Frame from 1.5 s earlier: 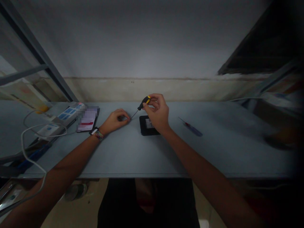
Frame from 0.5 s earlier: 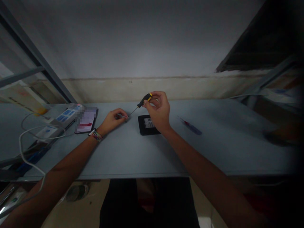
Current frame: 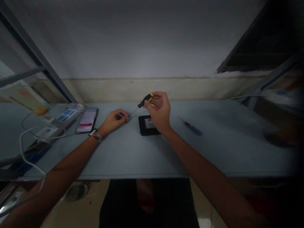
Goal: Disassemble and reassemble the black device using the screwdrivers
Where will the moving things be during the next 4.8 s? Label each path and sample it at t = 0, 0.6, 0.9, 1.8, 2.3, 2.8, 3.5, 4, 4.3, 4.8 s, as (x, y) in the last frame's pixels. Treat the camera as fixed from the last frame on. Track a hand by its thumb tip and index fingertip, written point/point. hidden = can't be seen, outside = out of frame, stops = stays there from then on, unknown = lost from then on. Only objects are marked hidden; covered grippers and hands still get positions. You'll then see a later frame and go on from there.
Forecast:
black and yellow screwdriver: (143, 103) (142, 103) (141, 104) (151, 99) (161, 97) (159, 110) (158, 114) (156, 115) stops
black square device with white label: (150, 125) (150, 125) (150, 125) (150, 125) (150, 129) (152, 139) (154, 143) stops
left hand: (129, 118)/(127, 118) (130, 118)/(128, 118) (132, 119)/(129, 119) (133, 121)/(134, 117) (149, 144)/(147, 123) (145, 128)/(147, 129) (148, 133)/(149, 132) stops
right hand: (145, 102)/(152, 96) (145, 100)/(151, 95) (143, 102)/(146, 97) (153, 96)/(156, 91) (164, 93)/(167, 88) (160, 110)/(164, 101) (159, 117)/(162, 106) (157, 117)/(159, 107) (155, 118)/(158, 108) (153, 119)/(156, 110)

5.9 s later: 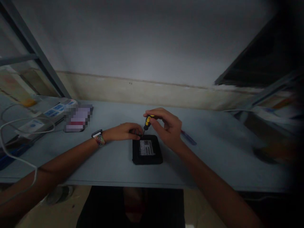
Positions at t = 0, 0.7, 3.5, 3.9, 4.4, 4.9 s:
right hand: (151, 119)/(146, 114) (147, 115)/(141, 120) (145, 133)/(142, 135) (148, 129)/(145, 131) (147, 130)/(144, 132) (145, 128)/(146, 129)

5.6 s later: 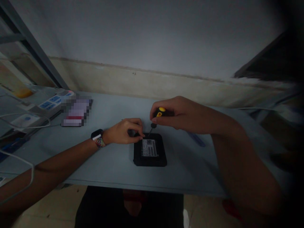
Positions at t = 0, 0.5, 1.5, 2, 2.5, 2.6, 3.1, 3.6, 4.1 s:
black and yellow screwdriver: (157, 118) (156, 117) (156, 122) (150, 123) (152, 121) (151, 121) (152, 124) (151, 123) (151, 122)
right hand: (152, 120)/(155, 124) (153, 119)/(154, 121) (150, 115)/(161, 123) (144, 118)/(151, 120) (140, 120)/(151, 123) (138, 119)/(148, 123) (144, 125)/(156, 125) (138, 120)/(150, 128) (141, 116)/(149, 120)

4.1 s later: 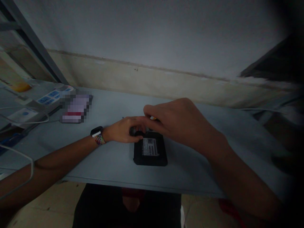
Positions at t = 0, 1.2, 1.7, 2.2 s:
right hand: (143, 114)/(151, 119) (147, 118)/(155, 117) (148, 118)/(152, 114) (147, 123)/(151, 118)

